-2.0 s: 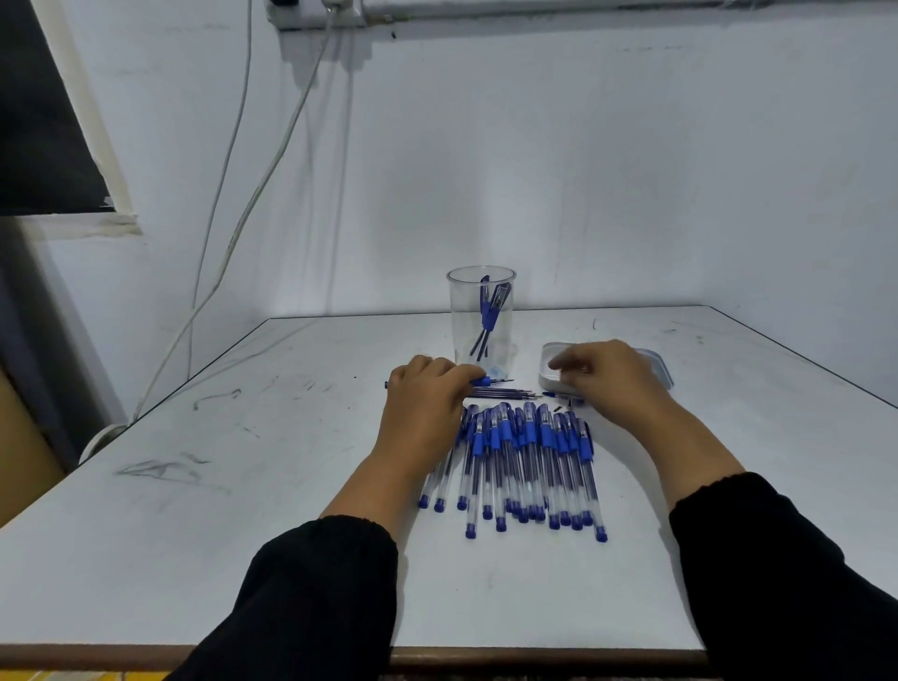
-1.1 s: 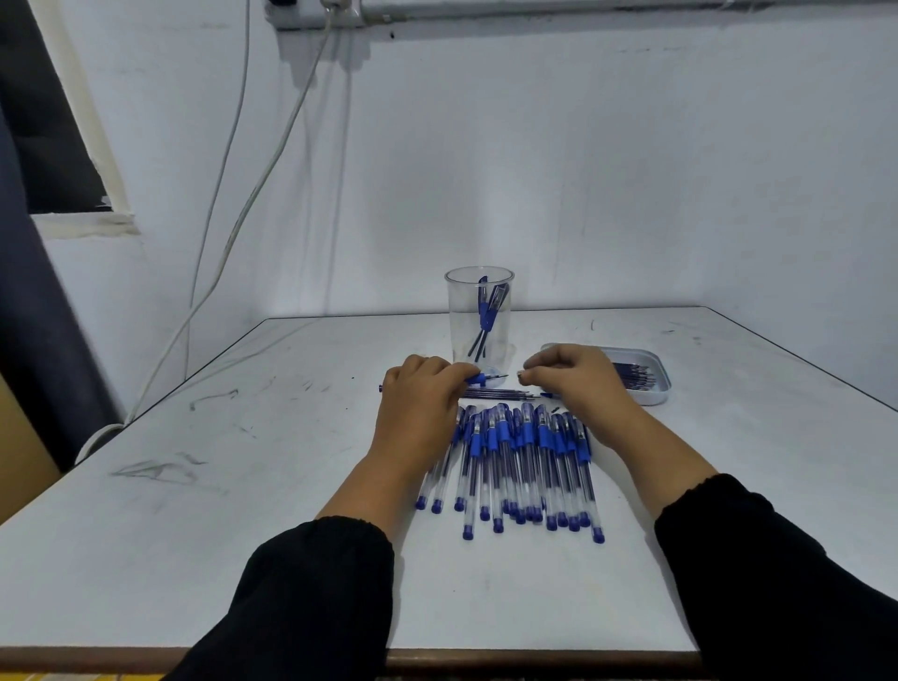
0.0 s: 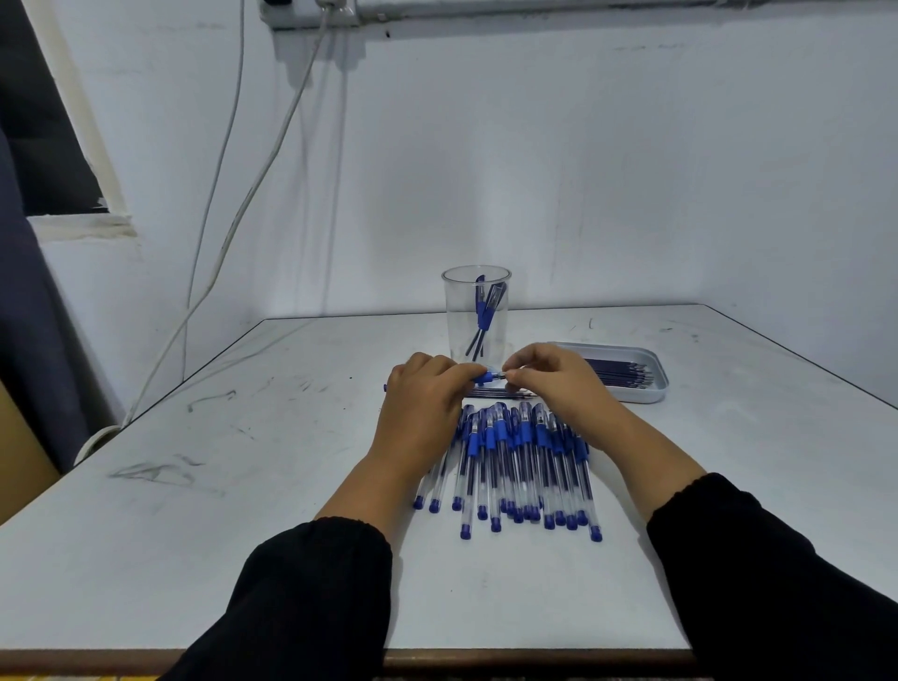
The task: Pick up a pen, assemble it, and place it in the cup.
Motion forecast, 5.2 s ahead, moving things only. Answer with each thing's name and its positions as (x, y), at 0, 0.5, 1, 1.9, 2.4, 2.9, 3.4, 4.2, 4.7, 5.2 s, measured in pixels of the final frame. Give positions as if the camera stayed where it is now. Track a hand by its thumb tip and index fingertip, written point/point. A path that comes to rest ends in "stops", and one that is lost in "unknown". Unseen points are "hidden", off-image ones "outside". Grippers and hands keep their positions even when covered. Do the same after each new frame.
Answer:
blue gel pen: (448, 381) (449, 380) (449, 380) (447, 381) (447, 381) (435, 374) (448, 382) (454, 383) (534, 281) (476, 325)
clear pen cap with blue clip: hidden hidden hidden (557, 397) (557, 396) (519, 369) (505, 374) (503, 378) (578, 267) (481, 279)
left hand: (470, 380)/(480, 362) (470, 382)/(479, 365) (469, 384)/(480, 367) (466, 378)/(467, 363) (465, 377)/(467, 364) (454, 370)/(455, 357) (466, 373)/(465, 354) (469, 364)/(472, 368) (449, 332)/(435, 315) (483, 294)/(445, 281)
right hand: (504, 367)/(501, 369) (500, 369)/(499, 373) (500, 361)/(498, 375) (567, 395)/(566, 391) (571, 392)/(568, 394) (528, 372)/(524, 368) (513, 376)/(507, 355) (512, 385)/(506, 371) (583, 274)/(599, 254) (493, 263)/(478, 262)

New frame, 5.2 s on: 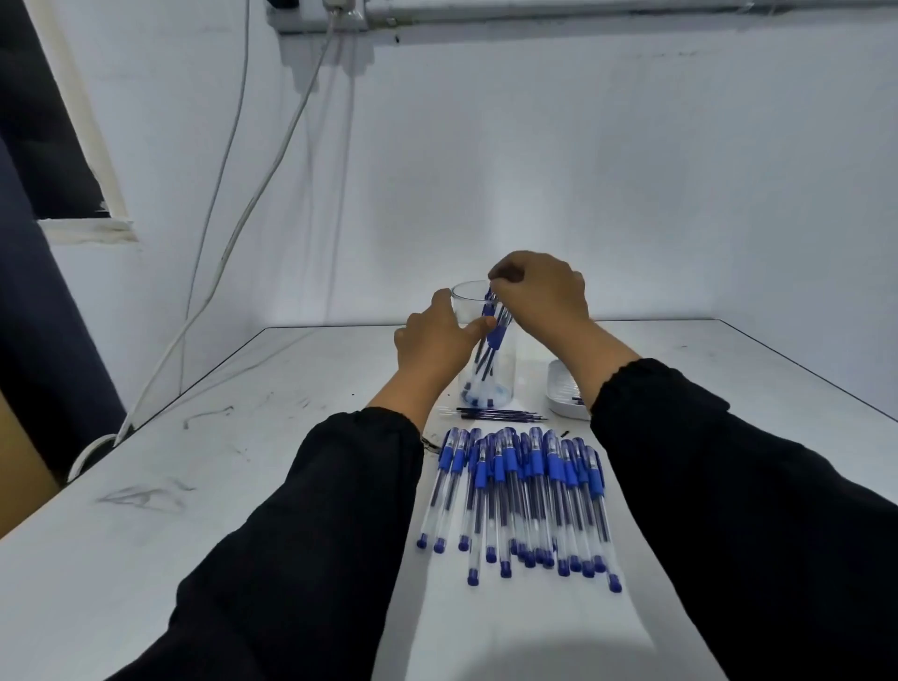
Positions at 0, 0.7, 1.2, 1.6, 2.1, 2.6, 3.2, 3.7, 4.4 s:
blue gel pen: (438, 487) (438, 487) (438, 487) (431, 486) (405, 453) (468, 426) (430, 429) (428, 429) (454, 423)
clear pen cap with blue clip: (449, 445) (449, 445) (449, 445) (447, 442) (442, 422) (528, 414) (573, 393) (570, 421) hidden
left hand: (492, 312)/(453, 296) (452, 410)/(449, 401) (449, 434)/(427, 448) (442, 439)/(422, 455) (423, 421)/(424, 418) (525, 409)/(507, 414) (491, 403)/(490, 394) (477, 408)/(475, 407) (500, 419)/(498, 409)
right hand: (504, 280)/(487, 278) (566, 388)/(552, 384) (582, 418)/(567, 413) (580, 418)/(567, 413) (581, 413)/(567, 411) (538, 417)/(528, 401) (588, 403)/(583, 389) (591, 415)/(583, 413) (515, 412)/(512, 428)

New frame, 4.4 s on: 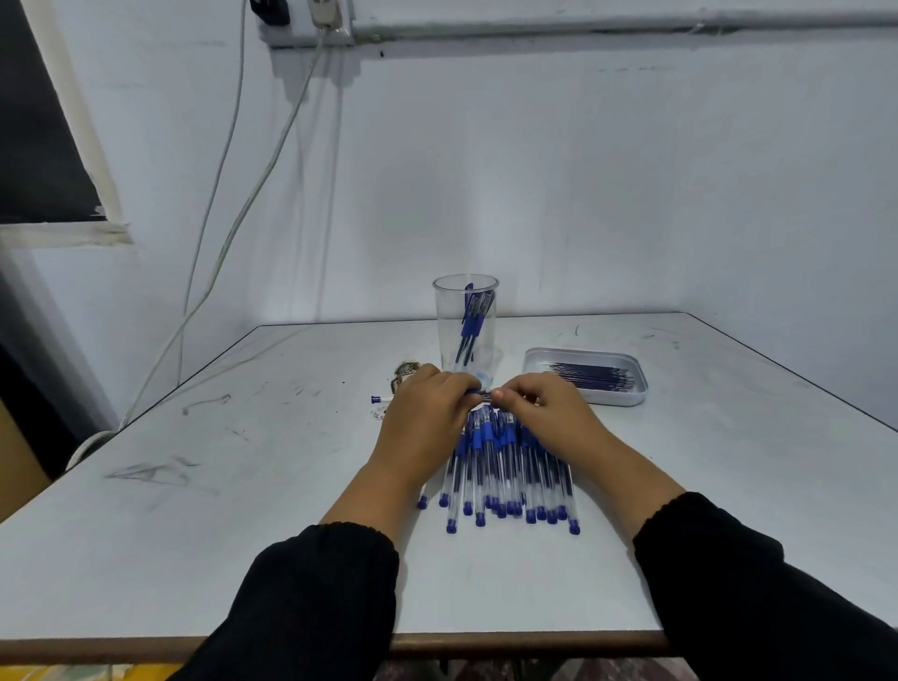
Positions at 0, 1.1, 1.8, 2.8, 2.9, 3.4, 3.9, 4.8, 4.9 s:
blue gel pen: (435, 396) (436, 392) (430, 393) (428, 396) (428, 396) (431, 395) (388, 381) stops
small metal pen tip: (490, 395) (496, 390) (516, 377) (551, 407) hidden hidden hidden hidden hidden
thin blue ink refill: hidden hidden hidden hidden hidden (484, 392) (504, 378) (480, 395) (481, 396)
left hand: (476, 394)/(475, 386) (479, 395)/(479, 382) (471, 390)/(471, 381) (469, 390)/(470, 381) (464, 390)/(469, 378) (466, 395)/(475, 384) (414, 381)/(429, 367) (409, 375)/(423, 363) (410, 374)/(423, 362)
right hand: (490, 387)/(488, 402) (491, 392)/(491, 379) (515, 383)/(510, 369) (550, 401)/(542, 393) (552, 395)/(543, 387) (493, 405)/(491, 388) (559, 372)/(552, 371) (513, 386)/(507, 380) (513, 385)/(507, 382)

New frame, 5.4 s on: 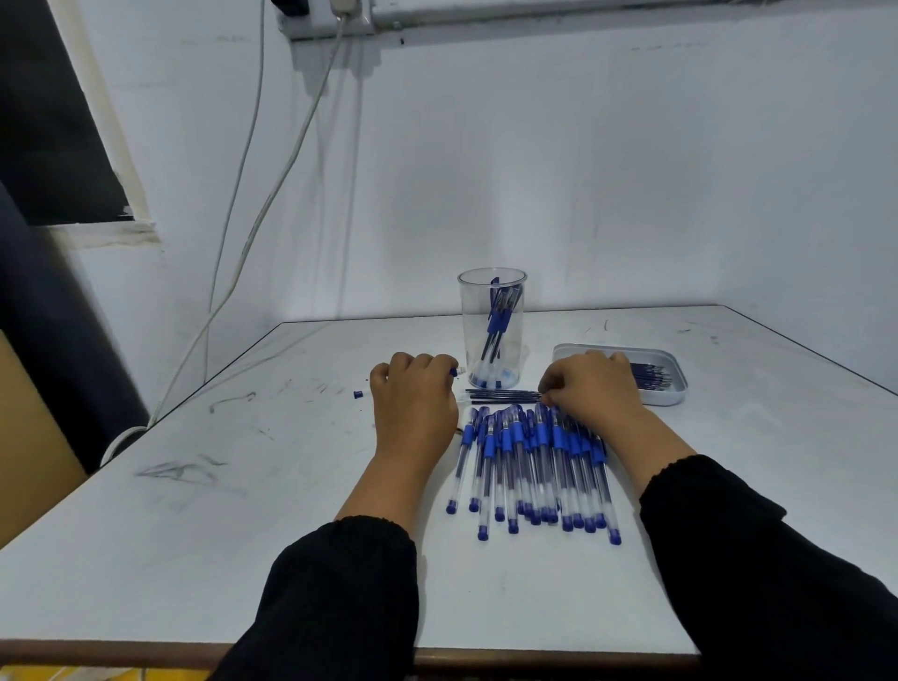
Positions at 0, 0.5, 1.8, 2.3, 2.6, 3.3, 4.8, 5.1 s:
blue gel pen: (408, 383) (409, 384) (427, 386) (427, 387) (428, 388) (440, 384) (461, 390) (448, 387)
thin blue ink refill: hidden hidden hidden hidden (615, 383) (564, 367) (533, 388) (520, 382)
left hand: (439, 373)/(450, 359) (440, 373)/(453, 358) (464, 377)/(473, 365) (463, 378)/(474, 366) (463, 379)/(474, 367) (463, 381)/(477, 357) (496, 388)/(502, 377) (483, 383)/(488, 371)
right hand: (544, 384)/(539, 382) (549, 374)/(544, 371) (605, 387)/(606, 385) (610, 389)/(608, 390) (607, 387)/(613, 387) (574, 359)/(552, 359) (543, 378)/(520, 371) (551, 386)/(548, 350)

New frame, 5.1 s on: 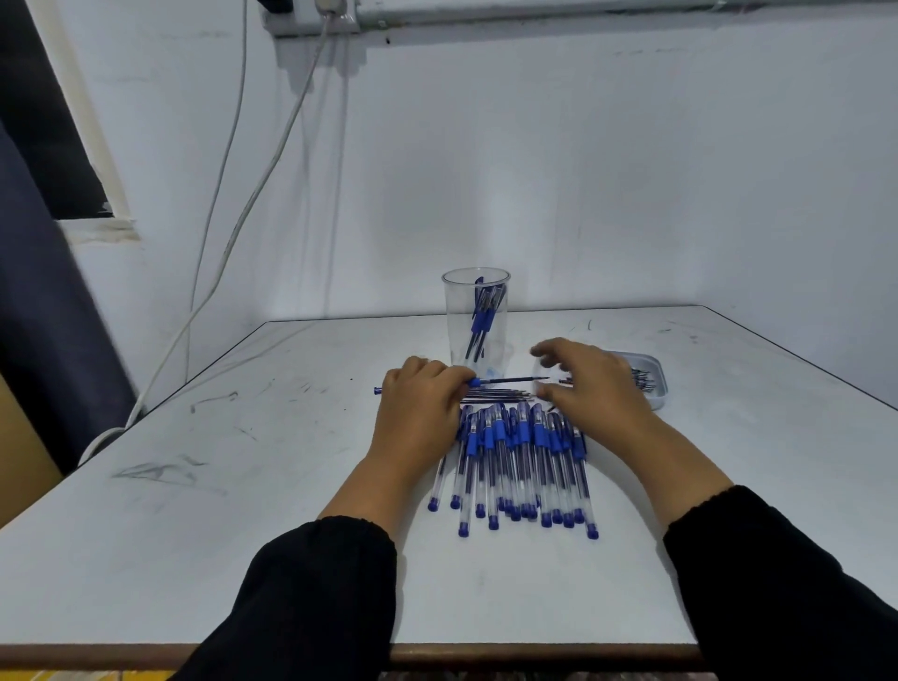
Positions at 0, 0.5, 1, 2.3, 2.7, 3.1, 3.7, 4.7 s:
blue gel pen: (431, 386) (441, 388) (442, 390) (452, 386) (453, 384) (452, 384) (452, 384) (442, 383)
clear pen cap with blue clip: (559, 401) (559, 401) (559, 401) hidden hidden hidden hidden (525, 380)
thin blue ink refill: (502, 381) (484, 385) hidden hidden hidden hidden hidden hidden
right hand: (533, 384)/(530, 349) (526, 373)/(521, 377) (571, 388)/(561, 382) (513, 367)/(511, 391) (510, 372)/(510, 384) (511, 369)/(510, 385) (532, 354)/(530, 361) (532, 383)/(532, 379)

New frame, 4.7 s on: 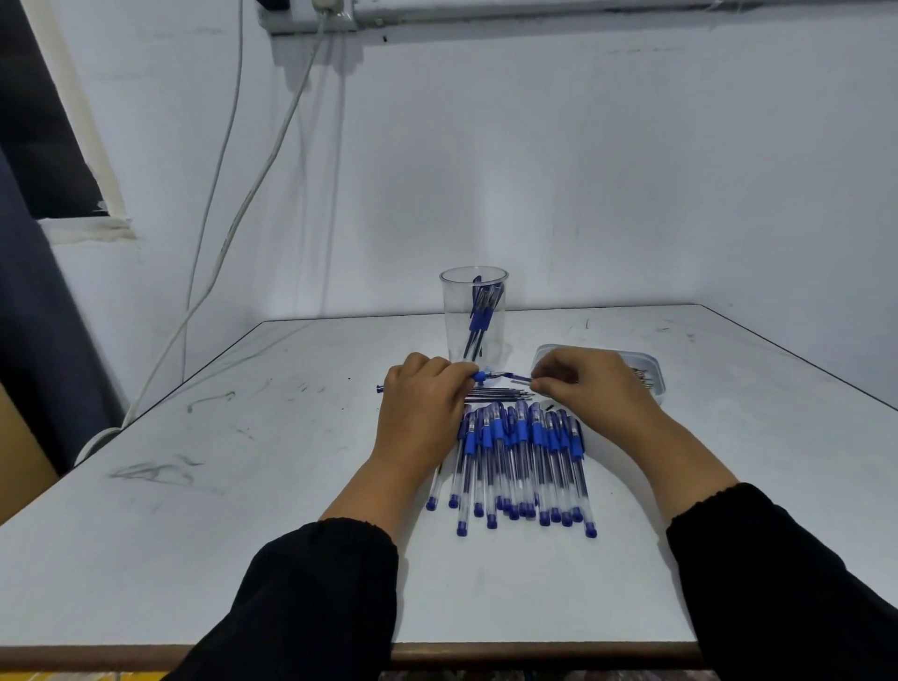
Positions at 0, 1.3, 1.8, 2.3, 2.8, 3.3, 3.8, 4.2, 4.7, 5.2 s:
blue gel pen: (441, 382) (453, 392) (476, 359) (507, 245) (474, 329) hidden hidden hidden hidden hidden
blue gel pen: (443, 458) (443, 458) (443, 458) (443, 458) (443, 458) (443, 458) (443, 458) (444, 455) (438, 453) (433, 400)
clear pen cap with blue clip: (523, 379) (503, 390) (520, 343) (531, 206) hidden hidden hidden hidden hidden hidden
left hand: (473, 380)/(471, 364) (477, 369)/(476, 356) (465, 358)/(455, 341) (488, 301)/(427, 258) (479, 301)/(439, 266) (457, 351)/(434, 327) (447, 407)/(442, 412) (441, 418)/(434, 432) (443, 415)/(428, 432) (467, 376)/(475, 370)
right hand: (531, 381)/(530, 378) (510, 398)/(509, 383) (531, 347)/(532, 329) (536, 203)/(529, 186) (485, 268)/(473, 274) (530, 328)/(521, 324) (557, 400)/(544, 399) (559, 402)/(547, 406) (559, 401)/(547, 404) (531, 381)/(524, 363)

